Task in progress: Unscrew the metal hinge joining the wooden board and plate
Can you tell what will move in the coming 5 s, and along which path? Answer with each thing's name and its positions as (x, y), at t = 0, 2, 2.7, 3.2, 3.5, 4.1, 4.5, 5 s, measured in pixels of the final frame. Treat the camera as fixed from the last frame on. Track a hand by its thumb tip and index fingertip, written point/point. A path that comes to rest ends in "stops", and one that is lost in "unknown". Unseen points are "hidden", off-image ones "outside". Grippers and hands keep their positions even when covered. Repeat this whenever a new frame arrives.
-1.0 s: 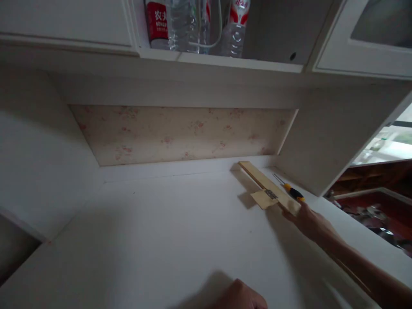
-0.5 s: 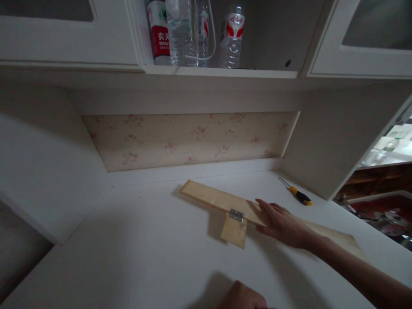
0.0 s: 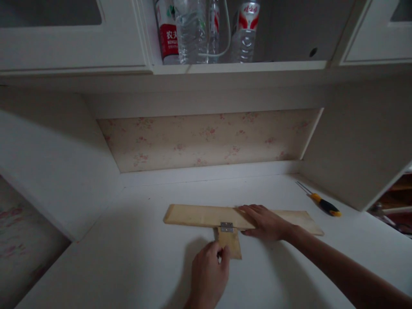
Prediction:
yellow and black screwdriver: (318, 199) (301, 212) (254, 210) (237, 208) (236, 208) (237, 208) (237, 207) (232, 206)
right hand: (247, 234)/(238, 209) (326, 200)/(319, 205) (254, 186)/(259, 189) (234, 186)/(239, 190) (234, 186)/(238, 190) (234, 186)/(239, 189) (234, 186)/(239, 189) (226, 195)/(228, 180)

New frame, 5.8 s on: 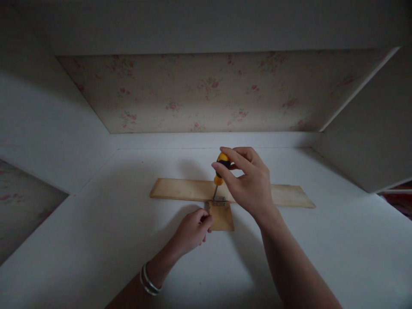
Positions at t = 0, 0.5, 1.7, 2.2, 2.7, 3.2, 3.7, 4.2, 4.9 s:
right hand: (218, 165)/(220, 150) (216, 169)/(215, 155) (212, 171)/(212, 152) (216, 171)/(213, 151) (222, 166)/(218, 152) (217, 170)/(212, 153) (220, 166)/(218, 152) (218, 169)/(216, 154) (213, 172)/(217, 149)

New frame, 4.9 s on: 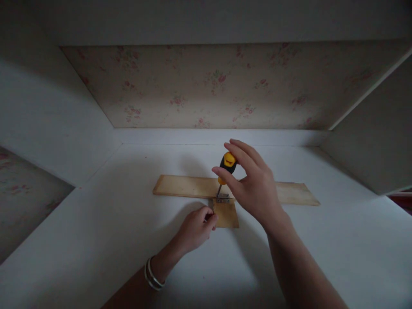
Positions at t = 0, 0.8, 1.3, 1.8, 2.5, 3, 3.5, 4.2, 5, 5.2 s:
right hand: (221, 169)/(225, 146) (233, 163)/(227, 150) (232, 166)/(224, 152) (236, 164)/(229, 152) (223, 167)/(228, 149) (228, 168)/(228, 149) (227, 166)/(231, 148) (225, 168)/(227, 149) (235, 164)/(234, 150) (228, 166)/(232, 154)

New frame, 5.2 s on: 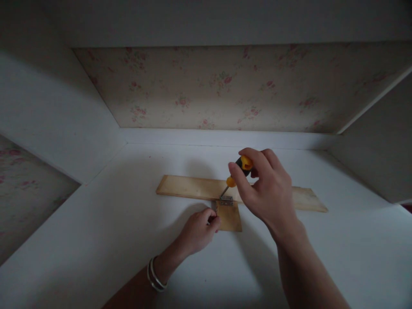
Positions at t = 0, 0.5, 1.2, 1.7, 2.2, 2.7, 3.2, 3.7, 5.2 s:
right hand: (234, 168)/(238, 156) (232, 170)/(235, 149) (227, 172)/(232, 156) (226, 170)/(230, 160) (225, 160)/(240, 156) (227, 172)/(232, 166) (220, 165)/(231, 166) (224, 169)/(225, 167) (222, 168)/(222, 161)

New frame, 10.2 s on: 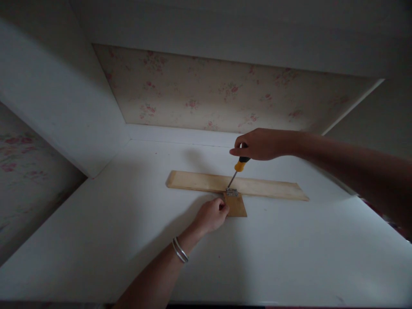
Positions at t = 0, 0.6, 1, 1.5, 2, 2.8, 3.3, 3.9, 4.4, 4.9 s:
yellow and black screwdriver: (239, 167) (240, 167) (240, 167) (239, 166) (240, 167) (242, 167) (240, 160) (260, 164) (278, 197) (276, 198)
left hand: (228, 207)/(226, 213) (228, 206)/(226, 213) (228, 206)/(227, 212) (228, 207)/(227, 213) (228, 206)/(227, 212) (228, 206)/(226, 213) (227, 207)/(226, 213) (221, 198)/(221, 203) (227, 188)/(231, 189) (231, 187)/(231, 191)
right hand: (236, 154)/(239, 154) (241, 159)/(236, 155) (240, 159)/(238, 157) (236, 157)/(238, 155) (237, 155)/(242, 158) (253, 160)/(243, 158) (264, 151)/(249, 159) (276, 171)/(279, 164) (298, 204)/(298, 201) (297, 205)/(296, 202)

